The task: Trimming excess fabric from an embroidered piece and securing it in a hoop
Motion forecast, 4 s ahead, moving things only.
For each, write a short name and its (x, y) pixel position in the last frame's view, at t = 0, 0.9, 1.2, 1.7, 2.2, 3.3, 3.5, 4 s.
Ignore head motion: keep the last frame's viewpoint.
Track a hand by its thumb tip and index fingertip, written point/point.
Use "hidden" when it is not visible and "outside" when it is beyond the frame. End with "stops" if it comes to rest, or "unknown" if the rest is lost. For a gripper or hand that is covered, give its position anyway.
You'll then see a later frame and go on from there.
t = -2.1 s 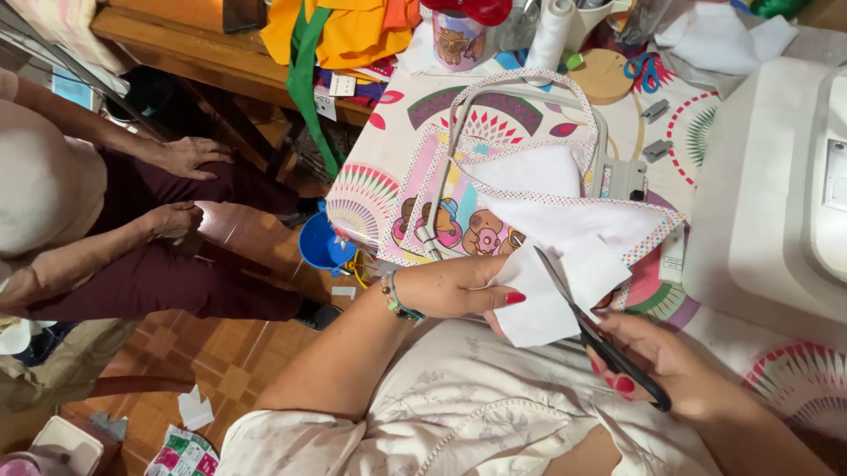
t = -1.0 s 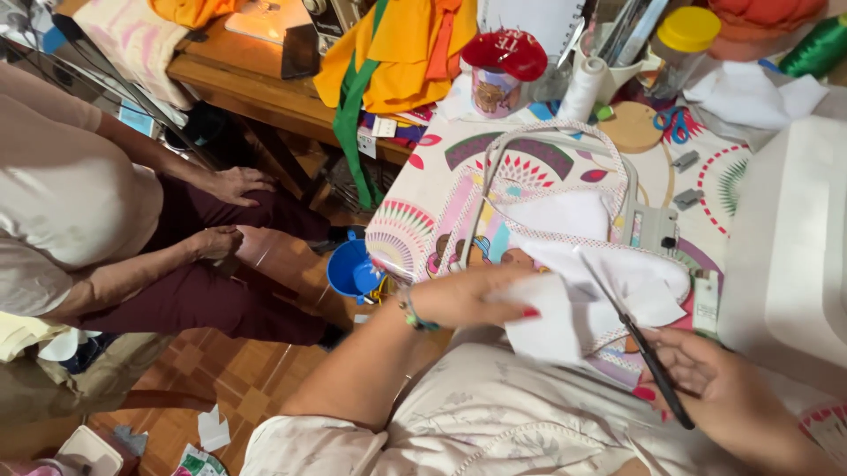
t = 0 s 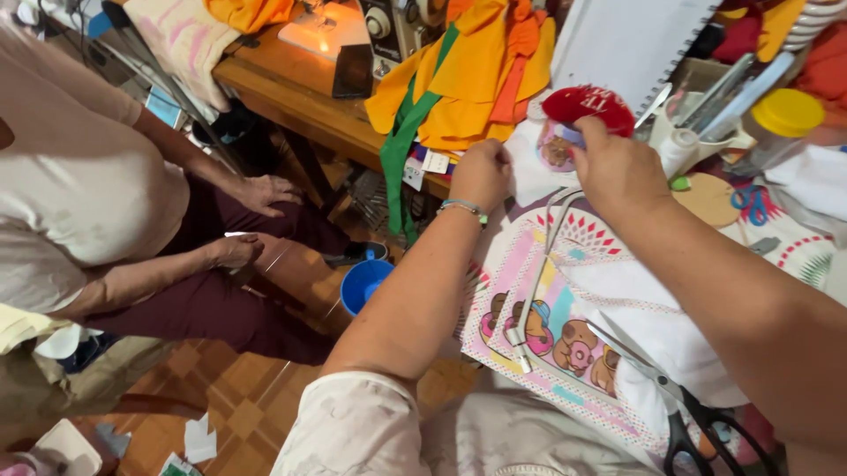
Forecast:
black-handled scissors: (666, 383) (666, 383) (666, 383) (672, 401) (696, 446) outside (830, 469) (779, 441)
capybara-print fabric piece with white back: (648, 331) (648, 331) (648, 331) (679, 361) (662, 371) (609, 379) (662, 382) (450, 380)
large white fabric offcut: (532, 165) (547, 168) (543, 168) (570, 179) stops
left hand: (509, 168)/(506, 163) (521, 160)/(525, 141) (511, 161)/(518, 145) (726, 382)/(696, 320) (742, 434)/(768, 369) (668, 437)/(666, 394) (761, 436)/(752, 408) (621, 345)/(631, 314)
right hand: (574, 154)/(582, 126) (575, 144)/(587, 130) (645, 278)/(655, 282) outside/(723, 463) outside outside outside outside

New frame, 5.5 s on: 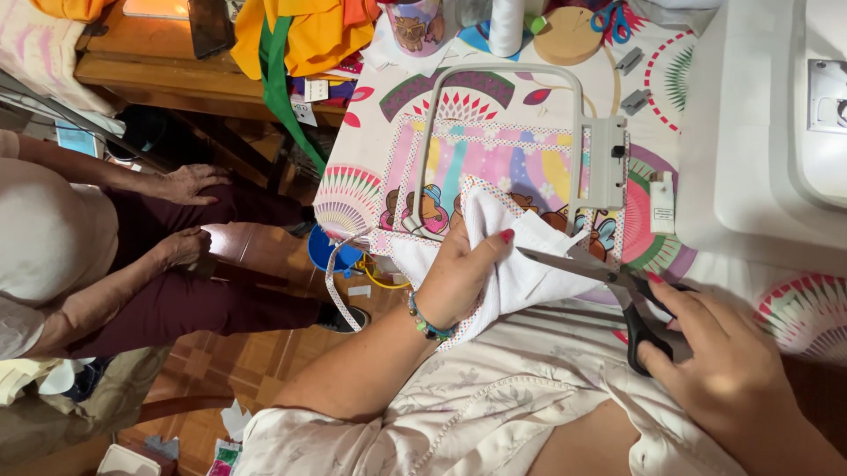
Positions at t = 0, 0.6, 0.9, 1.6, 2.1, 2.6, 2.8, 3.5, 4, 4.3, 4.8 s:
black-handled scissors: (618, 279) (608, 285) (612, 285) (610, 281) (605, 273) (604, 272) (607, 273) (626, 249) (441, 238) (360, 201) (621, 199)
capybara-print fabric piece with white back: (510, 264) (516, 272) (516, 274) (518, 277) (520, 281) (520, 279) (519, 279) (486, 266) (400, 391) (364, 345) (239, 325)
left hand: (509, 235)/(511, 208) (518, 247)/(529, 230) (514, 250)/(526, 226) (524, 256)/(528, 250) (534, 265)/(540, 263) (546, 266)/(562, 256) (546, 265)/(562, 254) (466, 239)/(442, 270) (292, 388)/(368, 325) (367, 307)/(364, 312) (164, 266)/(168, 263)
right hand: (649, 343)/(658, 284) (641, 352)/(636, 287) (648, 349)/(643, 289) (642, 342)/(639, 283) (634, 337)/(635, 271) (634, 338)/(636, 276) (637, 338)/(637, 277) (627, 314)/(634, 237) (488, 292)/(453, 231) (411, 247)/(365, 191) (639, 290)/(639, 215)

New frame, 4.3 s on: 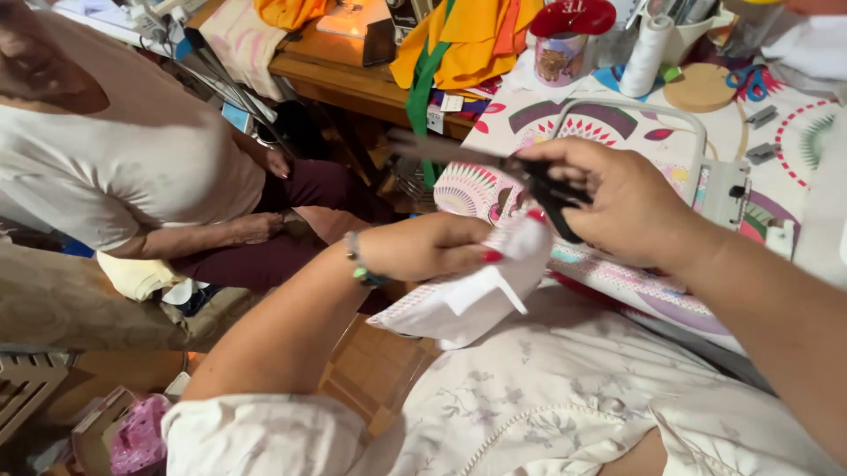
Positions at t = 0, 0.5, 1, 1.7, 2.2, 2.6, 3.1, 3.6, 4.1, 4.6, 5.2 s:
black-handled scissors: (513, 167) (740, 229) (777, 353) (720, 324) (722, 326) (715, 325) (728, 341) (724, 327) (711, 325) stops
capybara-print fabric piece with white back: (476, 291) (356, 270) (574, 257) (576, 266) (580, 266) (575, 266) (577, 269) (576, 267) (581, 271) stops
left hand: (490, 257)/(481, 266) (332, 199)/(332, 200) (641, 268)/(624, 267) (641, 278)/(650, 285) (642, 272)/(658, 287) (653, 282)/(671, 298) (650, 275)/(654, 303) (648, 278)/(660, 299) (647, 277)/(667, 300) (653, 284)/(671, 304) (658, 283)/(674, 309)
right hand: (544, 212)/(520, 159) (745, 315)/(757, 247) (794, 431)/(801, 359) (751, 402)/(753, 327) (754, 392)/(755, 331) (750, 395)/(751, 328) (755, 405)/(743, 330) (770, 396)/(768, 336) (751, 396)/(753, 331) (750, 389)/(750, 328) (744, 390)/(746, 330)

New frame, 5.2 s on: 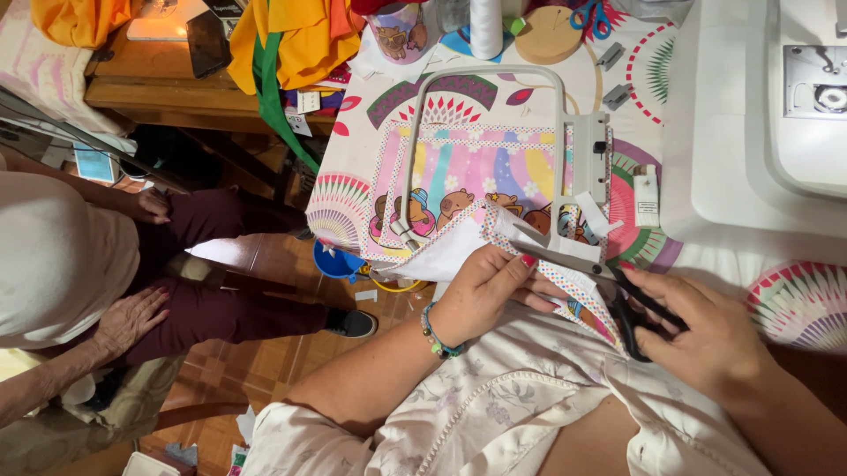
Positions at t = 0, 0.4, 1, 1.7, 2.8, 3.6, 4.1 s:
black-handled scissors: (600, 270) (611, 253) (590, 347) (582, 357) (552, 325) (599, 284) (636, 276)
capybara-print fabric piece with white back: (490, 241) (493, 233) (518, 328) (516, 328) (516, 328) (546, 328) (522, 263)
small white fabric trimmings: (593, 216) (593, 216) (593, 216) (576, 209) hidden hidden hidden
left hand: (536, 262)/(559, 280) (530, 247)/(560, 266) (497, 381)/(506, 362) (568, 207)/(584, 199) (360, 265)/(350, 269) (461, 308)/(457, 327) (462, 249)/(469, 246)
right hand: (640, 330)/(631, 273) (640, 314)/(633, 266) (617, 381)/(605, 330) (619, 392)/(598, 345) (572, 354)/(557, 306) (624, 343)/(617, 292) (684, 346)/(676, 273)

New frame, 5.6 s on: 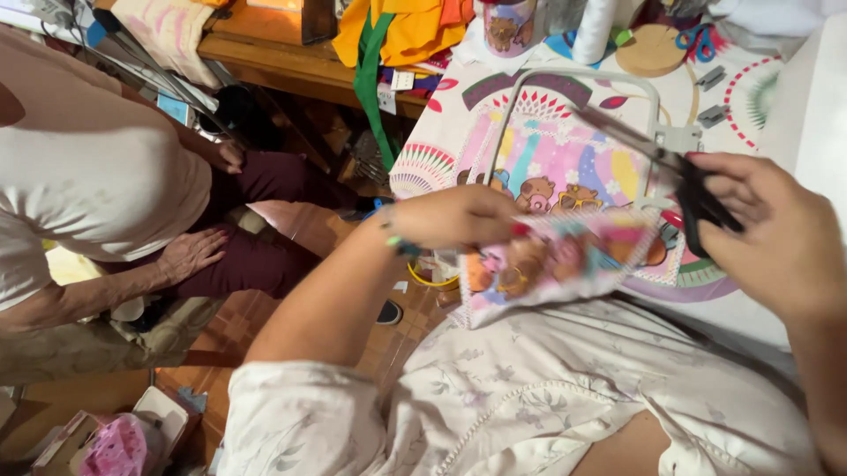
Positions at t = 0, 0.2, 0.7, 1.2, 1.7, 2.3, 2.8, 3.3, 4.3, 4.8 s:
black-handled scissors: (668, 161) (717, 232) (769, 275) (760, 270) (755, 284) (770, 286) (728, 241) (672, 271) (715, 285) (722, 302)
capybara-print fabric piece with white back: (556, 262) (417, 201) (549, 178) (575, 209) (597, 205) (599, 224) (598, 211) (585, 202) (572, 220) (536, 180)
left hand: (519, 231)/(495, 244) (320, 185)/(324, 171) (585, 205)/(568, 235) (657, 215)/(653, 159) (708, 241)/(713, 245) (349, 266)/(339, 270) (647, 289)/(666, 274) (635, 195)/(652, 204) (581, 229)/(598, 235) (562, 207)/(565, 196)
right hand: (701, 223)/(700, 161) (729, 288)/(729, 229) (819, 333)/(737, 291) (767, 337)/(753, 289) outside/(720, 303) (762, 377)/(773, 290) (734, 309)/(769, 241) (688, 294)/(698, 256) (753, 350)/(756, 287) (743, 367)/(751, 304)

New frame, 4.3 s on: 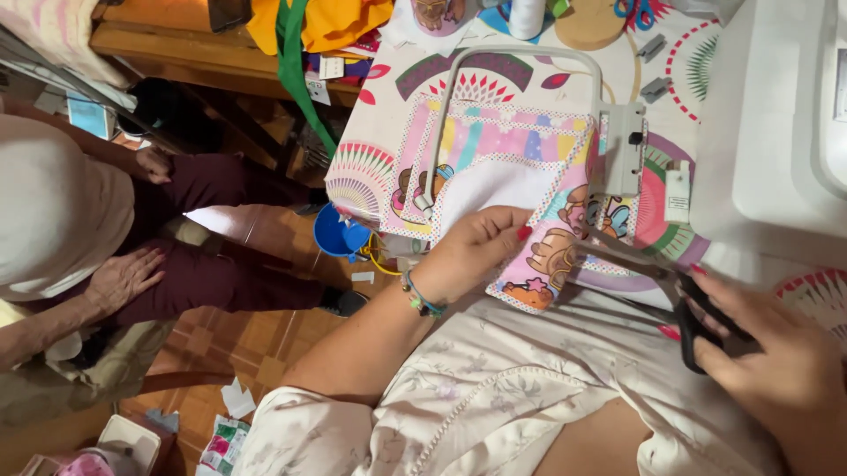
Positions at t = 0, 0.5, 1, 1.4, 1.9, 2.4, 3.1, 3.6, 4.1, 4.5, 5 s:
black-handled scissors: (666, 272) (673, 289) (681, 281) (661, 261) (646, 252) (734, 265) (651, 276) (642, 277) (649, 287) (637, 281) (635, 274)
capybara-print fabric piece with white back: (523, 212) (480, 175) (506, 181) (514, 184) (515, 189) (517, 189) (512, 184) (503, 176) (510, 165) (516, 171) (516, 171)
left hand: (528, 232)/(547, 234) (505, 214)/(507, 201) (564, 218)/(555, 234) (575, 232)/(594, 241) (584, 237)/(608, 245) (585, 234)/(606, 253) (568, 229)/(581, 236) (545, 211)/(564, 226) (566, 177)/(600, 186) (581, 197)/(620, 188) (579, 199)/(618, 184)
right hand: (705, 335)/(705, 273) (696, 353)/(701, 290) (712, 346)/(719, 281) (693, 325)/(700, 261) (673, 316)/(680, 255) (689, 315)/(750, 252) (668, 345)/(657, 289) (668, 331)/(641, 297) (682, 345)/(645, 296) (666, 331)/(638, 297) (657, 324)/(638, 294)

